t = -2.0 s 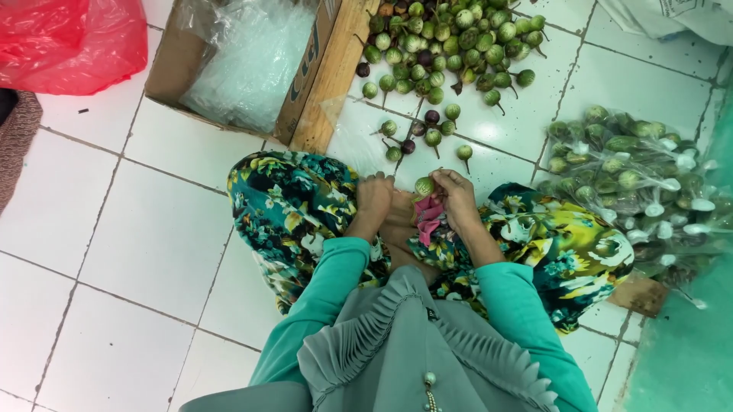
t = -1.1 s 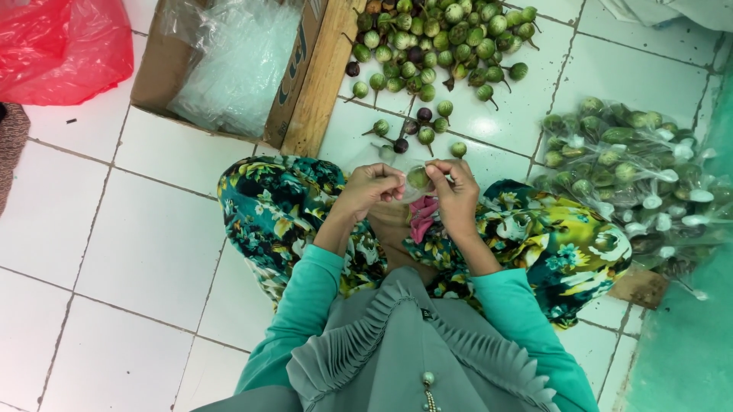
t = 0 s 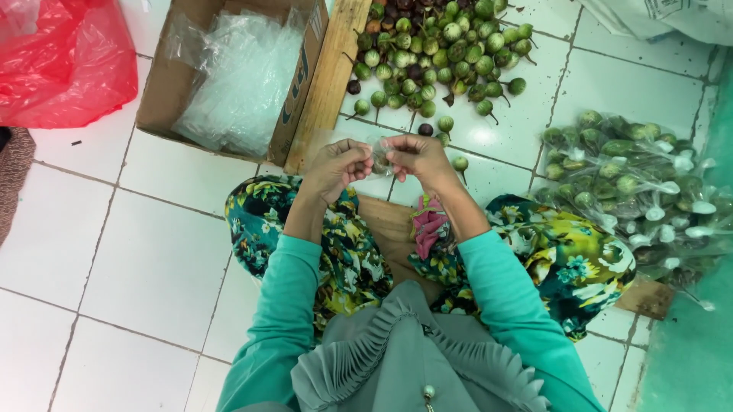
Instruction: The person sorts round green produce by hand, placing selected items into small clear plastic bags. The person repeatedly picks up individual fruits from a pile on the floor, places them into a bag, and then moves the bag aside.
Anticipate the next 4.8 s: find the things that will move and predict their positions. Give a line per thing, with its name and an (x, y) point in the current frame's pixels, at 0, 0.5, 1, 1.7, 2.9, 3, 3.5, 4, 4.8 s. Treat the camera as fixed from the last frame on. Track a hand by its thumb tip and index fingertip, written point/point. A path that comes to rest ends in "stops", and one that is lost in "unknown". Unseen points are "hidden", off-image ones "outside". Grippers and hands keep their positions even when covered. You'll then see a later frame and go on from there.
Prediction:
small clear plastic bag: (381, 158) (352, 146) (371, 155) stops
round green eggplant: (381, 158) (344, 162) (358, 154) stops
round green eggplant: (442, 138) hidden hidden (441, 172) (445, 201) (445, 204) (381, 192) (425, 197) (466, 181)
pink patterned cloth: (429, 227) (429, 227) (424, 228) (488, 194) (458, 193) (482, 189) (455, 220) (429, 236) (440, 216)
left hand: (371, 155)/(370, 151) (329, 145)/(332, 149) (431, 172)/(447, 160) (438, 167)/(441, 168) (454, 191)/(448, 180) (440, 194)/(442, 185) (383, 183)/(381, 166) (435, 203)/(424, 169) (433, 179)/(436, 178)
right hand: (388, 156)/(385, 144) (408, 135)/(405, 119) (429, 239)/(423, 232) (502, 192)/(500, 180) (462, 179)/(462, 189) (505, 177)/(496, 187) (446, 217)/(447, 215) (439, 192)/(436, 183) (483, 178)/(484, 168)

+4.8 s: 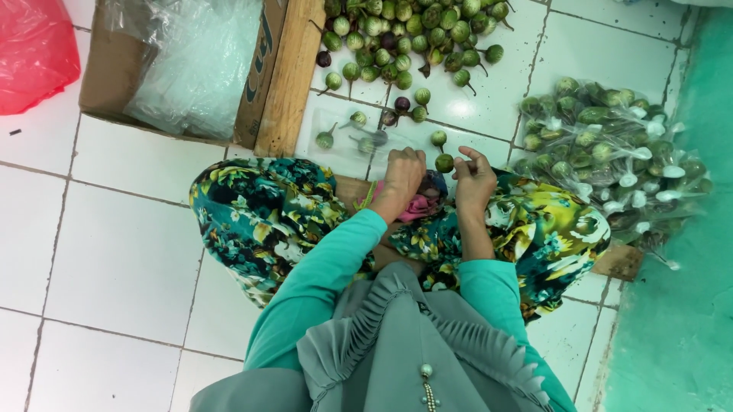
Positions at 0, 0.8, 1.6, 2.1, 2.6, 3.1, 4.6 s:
small clear plastic bag: (346, 137) (353, 145) (295, 130) stops
round green eggplant: (444, 164) hidden (329, 159) stops
round green eggplant: (365, 145) hidden hidden (399, 164) (408, 170) (418, 177) (368, 185)
pink patterned cloth: (419, 200) (408, 214) (419, 202) (447, 170) (423, 186) (450, 181) (406, 225)
left hand: (411, 161)/(414, 160) (343, 139)/(338, 136) (374, 156)/(382, 149) (401, 176)/(392, 156) (419, 200)/(408, 188) (419, 189)/(410, 166) (375, 194)/(366, 162)
right hand: (461, 160)/(462, 149) (342, 122)/(334, 96) (404, 204)/(393, 203) (453, 160)/(453, 144) (437, 168)/(435, 148) (478, 147)/(467, 144) (386, 202)/(388, 177)

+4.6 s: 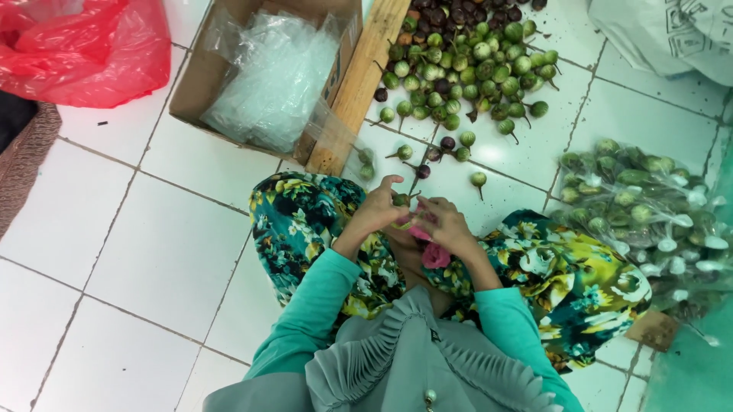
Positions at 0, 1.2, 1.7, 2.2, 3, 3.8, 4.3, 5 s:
small clear plastic bag: (341, 140) (337, 139) (357, 145) (366, 135) (434, 180) (439, 202) (443, 202) (422, 178)
round green eggplant: (401, 200) (343, 112) hidden hidden hidden hidden hidden hidden
pink patterned cloth: (431, 243) (411, 233) stops
left hand: (406, 210)/(400, 180) (349, 129)/(344, 127) (353, 134)/(352, 134) (373, 161)/(343, 122) (434, 212)/(440, 219) (431, 230)/(413, 238) (439, 223)/(425, 231) (420, 185)/(426, 199)
right hand: (414, 219)/(418, 197) (341, 99)/(350, 97) (360, 120)/(386, 137) (369, 142)/(380, 144) (457, 198)/(462, 156) (463, 176)/(469, 175) (466, 163)/(467, 158) (441, 153)/(439, 164)

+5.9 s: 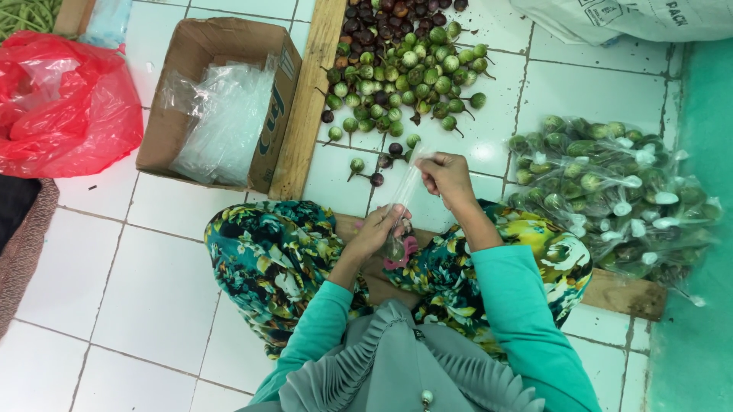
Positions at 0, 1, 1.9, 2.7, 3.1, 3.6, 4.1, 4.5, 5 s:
small clear plastic bag: (404, 197) (409, 210) (402, 194) (407, 197) (394, 200) (404, 197) (388, 214) (391, 207) (396, 207)
left hand: (400, 204)/(411, 220) (406, 209)/(419, 230) (397, 205)/(410, 206) (397, 205)/(405, 213) (389, 201)/(396, 203) (398, 204)/(404, 204) (384, 208)/(394, 215) (390, 208)/(397, 201) (389, 205)/(396, 207)
right hand: (419, 164)/(418, 172) (416, 161)/(419, 171) (407, 172)/(409, 172) (438, 147)/(432, 143) (387, 202)/(395, 201) (424, 167)/(424, 161) (399, 195)/(396, 191) (418, 193)/(425, 190) (437, 178)/(455, 181)

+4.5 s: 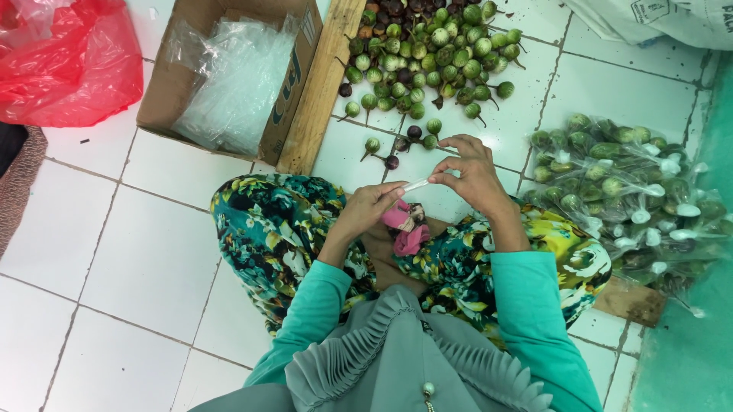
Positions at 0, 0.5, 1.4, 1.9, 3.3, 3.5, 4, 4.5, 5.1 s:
small clear plastic bag: (401, 191) (406, 191) (403, 187) (398, 205) (395, 202) (395, 201) (391, 196) (397, 191) (469, 172)
left hand: (401, 192)/(408, 185) (400, 189)/(406, 191) (402, 185)/(393, 200) (409, 203)/(398, 213) (408, 187)/(400, 183) (405, 195)/(401, 189) (399, 179)/(396, 182) (399, 182)/(401, 178) (468, 185)/(477, 152)
right hand: (430, 178)/(437, 176) (451, 165)/(468, 170) (435, 168)/(441, 186) (409, 199)/(403, 197) (400, 188)/(399, 183) (404, 189)/(401, 187) (398, 188)/(399, 164) (399, 181)/(402, 174) (482, 156)/(469, 149)

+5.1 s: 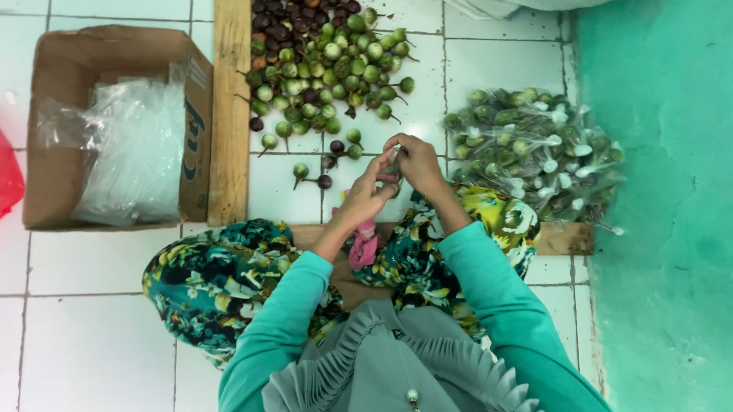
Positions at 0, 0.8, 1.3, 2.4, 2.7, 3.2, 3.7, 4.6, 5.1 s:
small clear plastic bag: (392, 174) (450, 139) (444, 152) hidden hidden hidden hidden hidden hidden
pink patterned cloth: (362, 243) (362, 243) (362, 243) (362, 243) (362, 243) (362, 243) (351, 160) (335, 156) (334, 161)
small clear plastic bag: hidden hidden hidden hidden hidden (189, 19) (260, 138) (253, 129) (253, 129)
left hand: (393, 187)/(392, 153) (406, 183)/(410, 171) (396, 187)/(400, 176) (191, 121)/(187, 120) (190, 118)/(182, 120) (233, 68)/(222, 45) (262, 165)/(261, 167) (322, 102)/(330, 84) (326, 97)/(328, 89)
right hand: (400, 154)/(386, 151) (469, 137)/(466, 141) (448, 144)/(444, 137) (348, 189)/(347, 181) (351, 177)/(350, 170) (346, 176)/(345, 165) (367, 147)/(362, 133) (332, 190)/(324, 169) (333, 189)/(325, 169)

